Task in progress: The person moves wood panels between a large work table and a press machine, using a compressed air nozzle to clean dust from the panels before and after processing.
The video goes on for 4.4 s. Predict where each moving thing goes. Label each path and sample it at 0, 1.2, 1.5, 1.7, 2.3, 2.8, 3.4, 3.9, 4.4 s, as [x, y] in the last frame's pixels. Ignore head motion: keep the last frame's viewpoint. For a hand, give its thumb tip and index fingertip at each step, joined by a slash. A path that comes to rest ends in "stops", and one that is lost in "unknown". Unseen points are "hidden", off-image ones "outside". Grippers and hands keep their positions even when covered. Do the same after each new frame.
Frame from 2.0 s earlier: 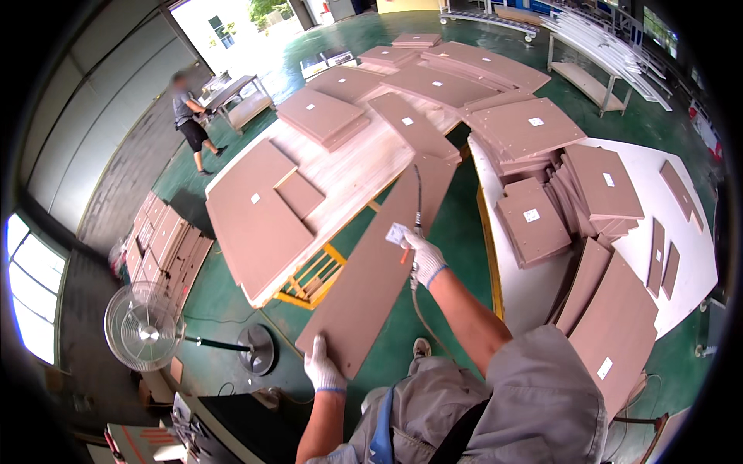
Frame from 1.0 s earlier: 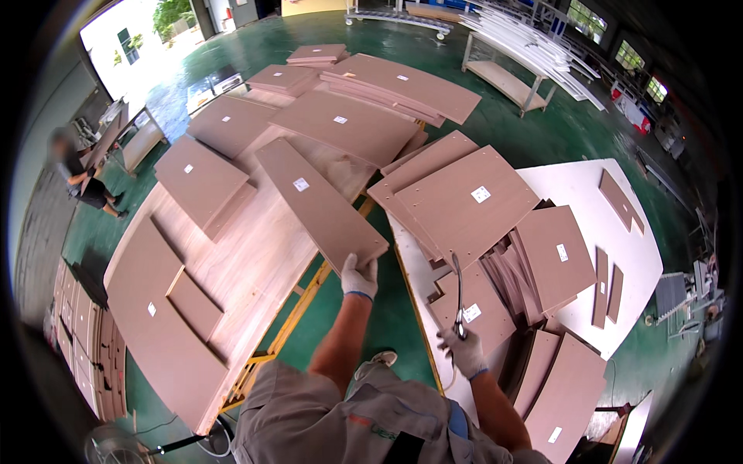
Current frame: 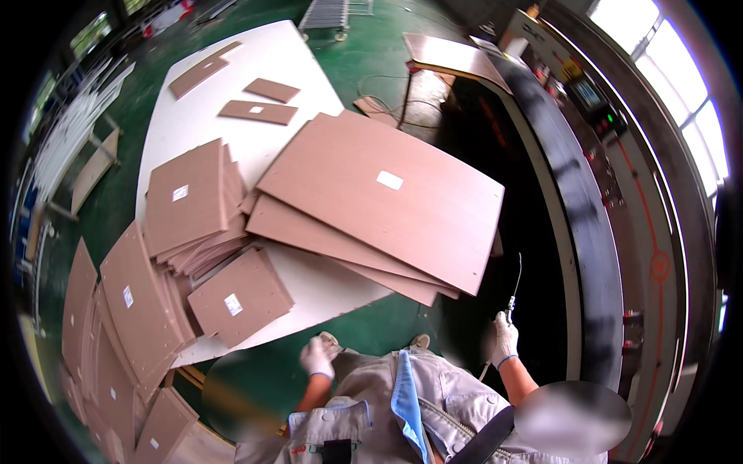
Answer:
compressed air blow gun: [510, 311] [473, 172] [469, 186] [467, 205] [466, 130] [425, 91] [383, 69] [319, 88] [340, 71]
large rectangular wood panel: [387, 191] [378, 202] [367, 214] [369, 202] [349, 229] [348, 205] [348, 205] [348, 205] hidden
narrow wood panel with label: [258, 111] [258, 111] [258, 111] [258, 111] [258, 111] [258, 111] [257, 109] [273, 106] [311, 80]
short plain wood panel: [272, 89] [272, 89] [272, 89] [272, 89] [272, 89] [272, 89] [272, 89] [272, 89] [326, 56]
left hand: [316, 337]/[320, 340] [482, 276]/[456, 259] [373, 267]/[345, 281] [356, 259]/[330, 278] [350, 272]/[334, 280] [368, 111]/[348, 105] [304, 112]/[281, 128] [311, 118]/[284, 121] [331, 99]/[307, 97]
right hand: [500, 313]/[495, 326] [473, 191]/[477, 188] [473, 205]/[463, 193] [477, 216]/[468, 208] [471, 137]/[481, 142] [427, 98]/[431, 100] [388, 69]/[390, 72] [324, 88]/[330, 86] [340, 76]/[345, 76]

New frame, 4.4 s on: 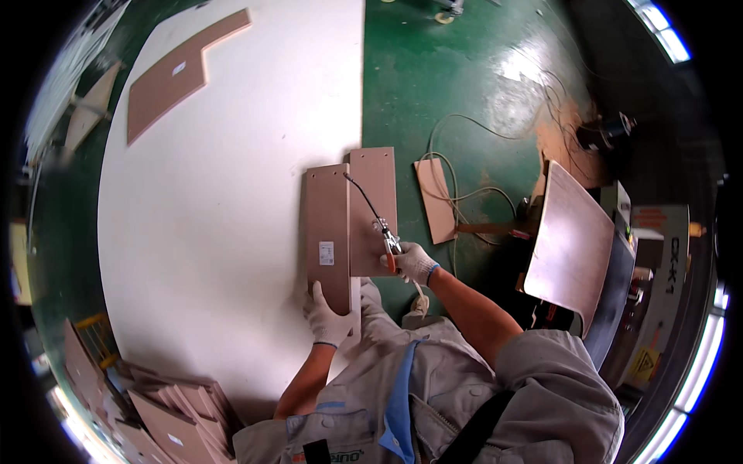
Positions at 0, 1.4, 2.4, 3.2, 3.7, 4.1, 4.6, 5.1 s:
compressed air blow gun: [389, 240] [588, 317] [606, 309] [639, 324] [591, 345] [554, 371] [530, 350] [524, 306]
narrow wood panel with label: [329, 241] [613, 287] [621, 284] [617, 280] stops
short plain wood panel: [373, 209] [609, 317] [619, 304] stops
left hand: [348, 311]/[313, 283] [582, 298]/[593, 283] [600, 286]/[610, 278] [598, 284]/[608, 275] [598, 283]/[608, 274] [593, 283]/[603, 271] [525, 268]/[531, 246] [413, 252]/[395, 232]
right hand: [383, 259]/[391, 263] [584, 321]/[586, 328] [603, 310]/[600, 311] [637, 317]/[633, 320] [593, 344]/[583, 350] [556, 373]/[544, 382] [527, 358]/[523, 362] [520, 316]/[518, 322]

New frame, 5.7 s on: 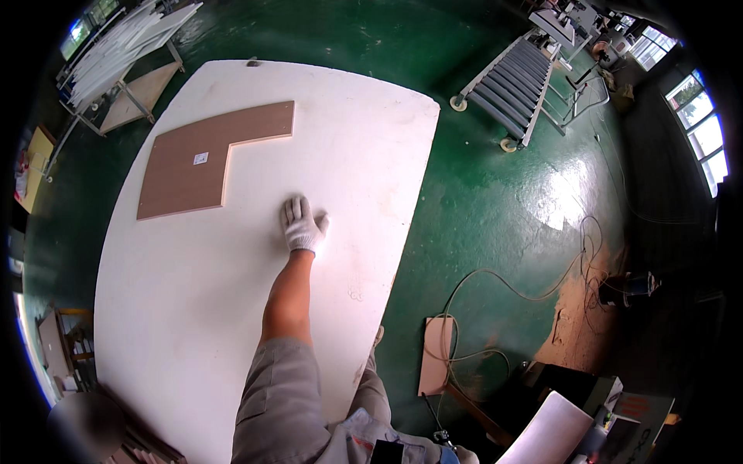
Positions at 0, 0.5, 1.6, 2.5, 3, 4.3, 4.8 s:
compressed air blow gun: [445, 440] [444, 422] [513, 372] outside outside outside outside
narrow wood panel with label: [577, 454] [577, 454] [577, 454] [577, 454] [577, 454] [575, 454] outside
L-shaped wood panel: [195, 160] [205, 147] [419, 297] outside outside outside outside
left hand: [324, 214]/[303, 195] [299, 137]/[281, 124] [297, 259]/[314, 264] [477, 454]/[463, 452] [494, 461]/[516, 444] outside/[580, 450] outside
right hand: [454, 445]/[445, 446] [447, 416]/[444, 424] [488, 381]/[487, 385] outside outside outside outside

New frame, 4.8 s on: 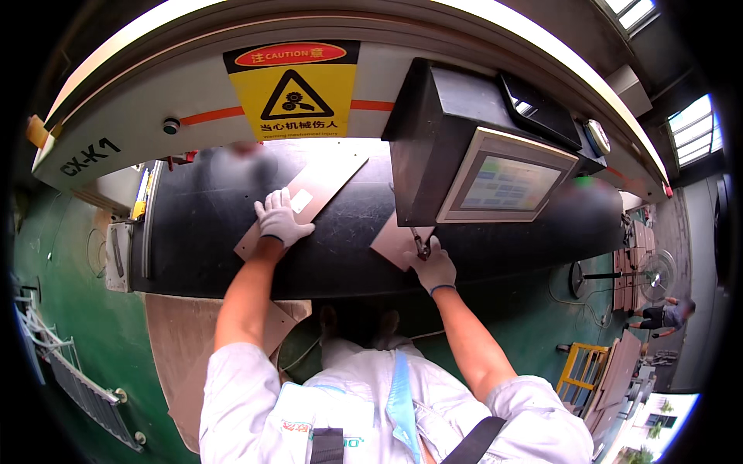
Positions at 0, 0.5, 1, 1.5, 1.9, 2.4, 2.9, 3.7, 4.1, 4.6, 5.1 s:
compressed air blow gun: [421, 247] [381, 258] [297, 256] [294, 310] [291, 329] [286, 349] [238, 329] [314, 335] [342, 287] [346, 296] [345, 289]
narrow wood panel with label: [304, 200] [238, 243] [232, 240] [201, 239] [194, 223] [176, 312] [181, 317] [186, 218] [179, 211] [180, 202] [177, 205]
short plain wood panel: [397, 238] [425, 241] [432, 229] stops
L-shaped wood panel: [192, 371] [192, 371] [192, 423] [173, 426] [173, 426] [173, 426] [189, 405] [232, 312] [233, 275] [247, 253] [254, 248]
left hand: [310, 228]/[282, 187] [217, 241]/[216, 222] [275, 321]/[246, 307] [251, 252]/[205, 252] [216, 257]/[186, 233] [199, 369]/[167, 337] [216, 372]/[180, 347] [221, 242]/[190, 232] [215, 267]/[187, 249] [217, 242]/[193, 233] [216, 242]/[193, 233]
right hand: [411, 256]/[432, 241] [381, 273]/[388, 258] [301, 276]/[308, 264] [291, 331]/[308, 337] [292, 344]/[308, 342] [289, 364]/[299, 360] [242, 349]/[250, 355] [313, 352]/[319, 362] [326, 301]/[336, 298] [333, 318]/[346, 284] [336, 309]/[344, 283]

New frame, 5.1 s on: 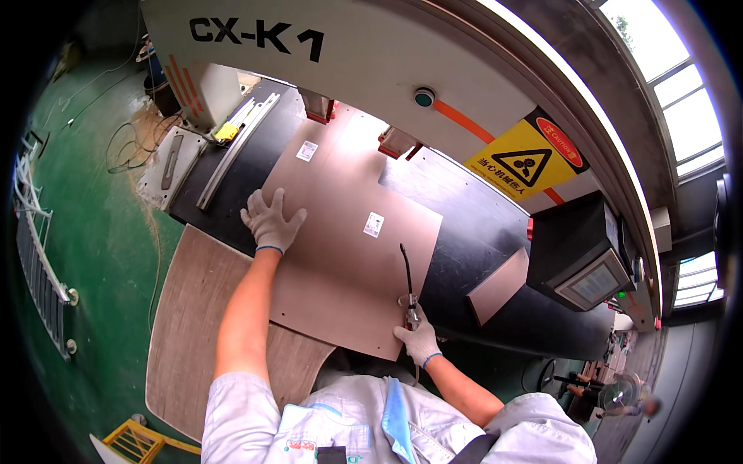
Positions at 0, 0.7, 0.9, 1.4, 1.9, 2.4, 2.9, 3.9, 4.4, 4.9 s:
compressed air blow gun: [412, 313] [422, 215] [424, 225] [406, 371] [380, 429] [367, 421] [371, 425] [368, 425] [376, 431] [375, 434]
left hand: [303, 213]/[279, 190] [317, 216]/[301, 191] [316, 217]/[299, 192] [313, 214]/[296, 189] [316, 234]/[289, 208] [318, 217]/[284, 203] [320, 212]/[285, 196] [319, 215]/[282, 197] [321, 222]/[286, 201] [325, 223]/[289, 202]
right hand: [399, 328]/[411, 307] [410, 234]/[408, 245] [413, 249]/[412, 257] [407, 384]/[415, 387] [375, 433]/[377, 435] [361, 437]/[367, 438] [362, 433]/[366, 431] [361, 433]/[362, 430] [365, 434]/[369, 438] [366, 435]/[372, 439]

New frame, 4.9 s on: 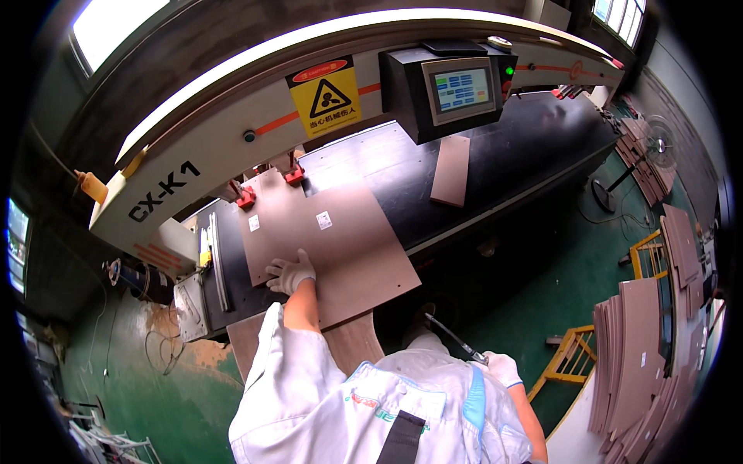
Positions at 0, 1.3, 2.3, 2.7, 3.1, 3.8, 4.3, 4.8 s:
compressed air blow gun: [475, 355] [479, 349] [440, 228] [427, 197] stops
narrow wood panel with label: [254, 229] [254, 229] [254, 229] [256, 222] [275, 233] [382, 277] [595, 298] [619, 264]
L-shaped wood panel: [331, 235] [331, 235] [331, 235] [328, 234] [355, 242] [546, 284] [652, 360] [655, 347]
left hand: [300, 251]/[271, 262] [298, 252]/[271, 262] [283, 261]/[259, 264] [279, 251]/[251, 254] [294, 277]/[260, 279] [355, 316]/[357, 317] [533, 335]/[519, 316] [557, 324]/[543, 295]
right hand: [469, 363]/[483, 363] [473, 359]/[487, 363] [437, 238]/[453, 236] [397, 266]/[409, 265] [403, 254]/[398, 253] [544, 309]/[541, 302] [623, 376]/[623, 374] [611, 317]/[596, 307]

